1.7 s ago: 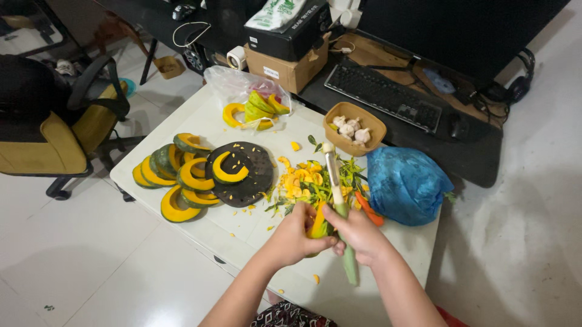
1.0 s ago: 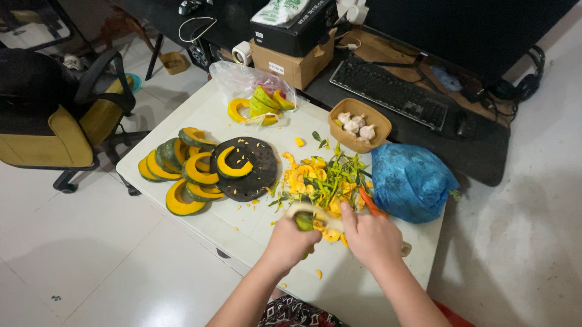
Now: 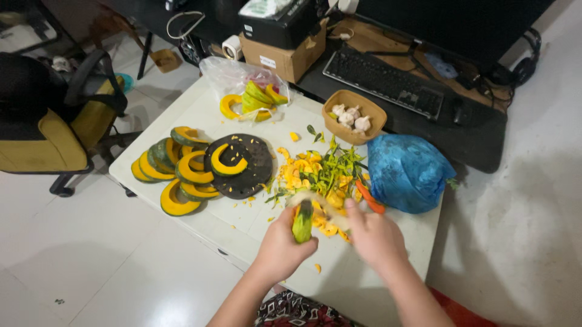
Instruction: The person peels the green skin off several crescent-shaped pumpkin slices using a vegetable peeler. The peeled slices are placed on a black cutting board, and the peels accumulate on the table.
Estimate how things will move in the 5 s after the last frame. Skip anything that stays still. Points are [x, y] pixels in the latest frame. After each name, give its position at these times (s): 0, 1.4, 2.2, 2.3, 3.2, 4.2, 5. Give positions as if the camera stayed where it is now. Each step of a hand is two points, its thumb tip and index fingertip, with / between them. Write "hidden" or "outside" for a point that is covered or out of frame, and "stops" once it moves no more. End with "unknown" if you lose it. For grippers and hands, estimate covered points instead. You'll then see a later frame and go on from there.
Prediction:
green-handled vegetable peeler: [344, 223] [344, 224] [343, 221] [344, 229] [316, 247] stops
orange-handled knife: [361, 188] [361, 188] [361, 188] [361, 188] [356, 178] [360, 196] [287, 194]
crescent pumpkin slice: [302, 223] [309, 231] [285, 223] [277, 223] [258, 204] [249, 184] [245, 185]
left hand: [313, 241]/[303, 215] [317, 257]/[299, 237] [299, 224]/[284, 230] [290, 223]/[276, 231] [269, 205]/[263, 221] [265, 191]/[249, 194] [267, 192]/[253, 190]
right hand: [352, 204]/[349, 232] [345, 205]/[348, 230] [347, 221]/[354, 230] [341, 240]/[349, 233] [368, 206]/[371, 199] [381, 221]/[384, 223] [296, 214]/[300, 209]

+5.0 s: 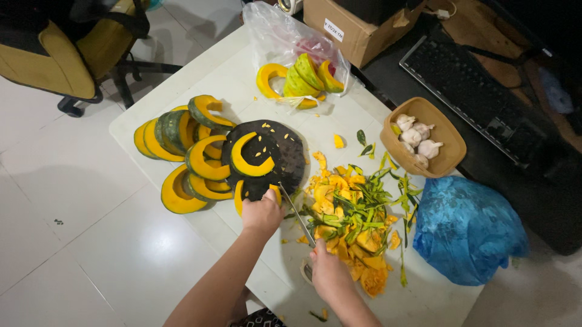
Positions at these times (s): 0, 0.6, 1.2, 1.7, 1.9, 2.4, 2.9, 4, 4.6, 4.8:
green-handled vegetable peeler: [311, 276] [311, 276] [311, 276] [311, 276] [311, 276] [311, 276] [337, 291] [407, 274] [371, 324] [364, 316]
orange-handled knife: [310, 240] [311, 238] [342, 235] [381, 213] [391, 216] [397, 221] stops
crescent pumpkin slice: [259, 200] [259, 201] [264, 157] [258, 77] [253, 87] [240, 112] stops
crescent pumpkin slice: [247, 166] [247, 166] [247, 166] [247, 166] [247, 166] [241, 160] [273, 224] [352, 305] [326, 297] [323, 296]
left hand: [284, 208]/[267, 201] [282, 207]/[268, 202] [285, 175]/[269, 153] [261, 94]/[268, 87] [262, 95]/[274, 79] [236, 176]/[242, 157] [260, 188]/[284, 213] outside outside/[321, 319] outside/[316, 323]
right hand: [313, 255]/[319, 247] [315, 247]/[318, 233] [340, 246]/[348, 241] [383, 227]/[391, 219] [389, 228]/[398, 221] [343, 286]/[354, 284] [344, 305]/[358, 287] [400, 283]/[382, 284] outside [391, 316]/outside

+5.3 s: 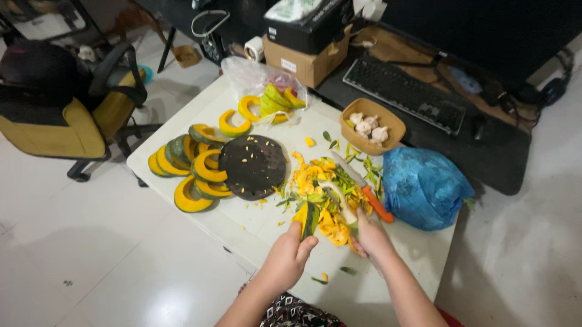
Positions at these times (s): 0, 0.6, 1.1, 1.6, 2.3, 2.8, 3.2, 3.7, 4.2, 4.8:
green-handled vegetable peeler: [351, 220] [349, 215] [359, 224] [359, 220] [351, 207] [351, 224] [350, 231] [352, 235] [347, 232] [344, 248]
crescent pumpkin slice: [306, 220] [309, 213] [311, 218] [329, 226] [317, 215] [314, 224] [312, 223] [315, 223] [310, 230] [302, 230]
left hand: [316, 239]/[303, 240] [324, 228]/[307, 231] [331, 242]/[320, 229] [337, 260]/[333, 246] [332, 247]/[317, 233] [331, 239]/[324, 220] [332, 231]/[327, 222] [331, 233]/[321, 216] [317, 243]/[308, 233] [316, 242]/[301, 228]
right hand: [357, 213]/[351, 237] [359, 204]/[365, 227] [368, 207]/[369, 238] [364, 202]/[373, 228] [334, 218]/[345, 222] [365, 210]/[358, 231] [363, 215]/[363, 240] [363, 224]/[364, 243] [349, 223]/[351, 243] [351, 234]/[344, 260]

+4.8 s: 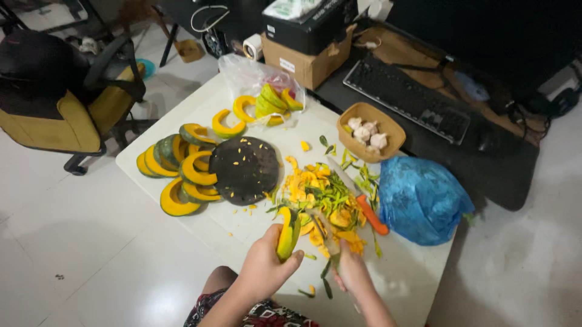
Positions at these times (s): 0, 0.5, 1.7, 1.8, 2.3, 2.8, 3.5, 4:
green-handled vegetable peeler: [334, 252] [329, 225] [344, 229] [338, 227] [331, 237] [319, 239] [333, 226] [321, 199]
crescent pumpkin slice: [288, 233] [291, 221] [295, 225] [291, 224] [291, 235] [279, 234] [271, 201] [279, 192]
left hand: [301, 248]/[287, 233] [299, 236]/[289, 227] [305, 252]/[305, 231] [303, 247]/[300, 227] [302, 245]/[290, 233] [287, 237]/[279, 240] [279, 212]/[280, 209] [291, 202]/[283, 204]
right hand: [342, 238]/[334, 264] [339, 212]/[344, 235] [349, 211]/[346, 243] [348, 209]/[342, 243] [335, 224]/[338, 236] [323, 244]/[326, 225] [341, 209]/[336, 244] [330, 177]/[323, 213]

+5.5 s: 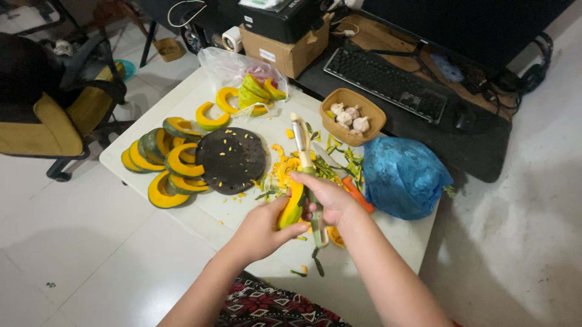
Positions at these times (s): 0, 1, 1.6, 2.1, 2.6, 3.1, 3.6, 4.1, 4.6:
green-handled vegetable peeler: [309, 178] [321, 219] [325, 214] [321, 221] [306, 187] [278, 134] [253, 122] [258, 140] [312, 164]
crescent pumpkin slice: [293, 205] [277, 212] [280, 212] [285, 214] [280, 201] [248, 133] [227, 115] [223, 111] [223, 111]
crescent pumpkin slice: [179, 164] [179, 164] [179, 164] [179, 164] [179, 164] [179, 164] [184, 158] [212, 142] [284, 169]
left hand: [300, 229]/[290, 210] [286, 226]/[280, 219] [286, 230]/[279, 219] [288, 240]/[285, 225] [276, 225]/[275, 203] [216, 195]/[202, 172] [187, 168]/[169, 169] [220, 158]/[209, 150] [273, 179]/[283, 194]
right hand: [296, 175]/[295, 189] [330, 202]/[321, 232] [333, 196]/[325, 225] [325, 205]/[323, 238] [292, 193]/[294, 200] [264, 133]/[267, 137] [241, 122]/[243, 126] [248, 149]/[253, 130] [296, 181]/[299, 173]

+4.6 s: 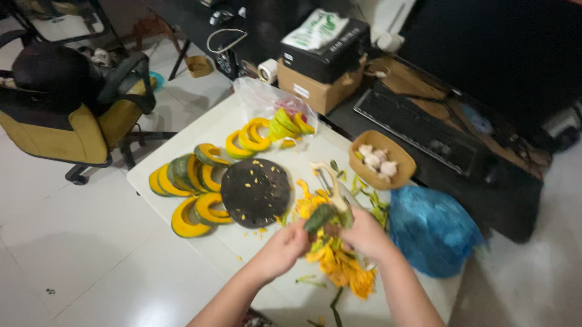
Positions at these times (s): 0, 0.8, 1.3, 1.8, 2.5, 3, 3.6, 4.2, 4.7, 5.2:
green-handled vegetable peeler: [344, 211] [350, 246] [337, 245] [330, 244] [325, 244] [325, 244] [326, 241] [325, 241] [330, 236] [349, 239]
crescent pumpkin slice: [319, 218] [327, 213] [316, 211] [307, 217] [301, 216] [299, 218] [299, 214] [302, 214] [308, 206] [308, 213]
left hand: [307, 228]/[314, 241] [323, 231]/[319, 236] [309, 225]/[305, 241] [303, 225]/[300, 241] [297, 224]/[294, 243] [295, 224]/[295, 239] [297, 222]/[296, 237] [301, 219]/[299, 232] [307, 214]/[303, 229] [303, 222]/[305, 230]
right hand: [327, 228]/[329, 218] [362, 232]/[357, 254] [348, 231]/[344, 261] [343, 231]/[338, 263] [338, 231]/[334, 265] [338, 230]/[333, 260] [339, 230]/[333, 261] [338, 228]/[334, 259] [345, 224]/[340, 250] [362, 222]/[351, 251]

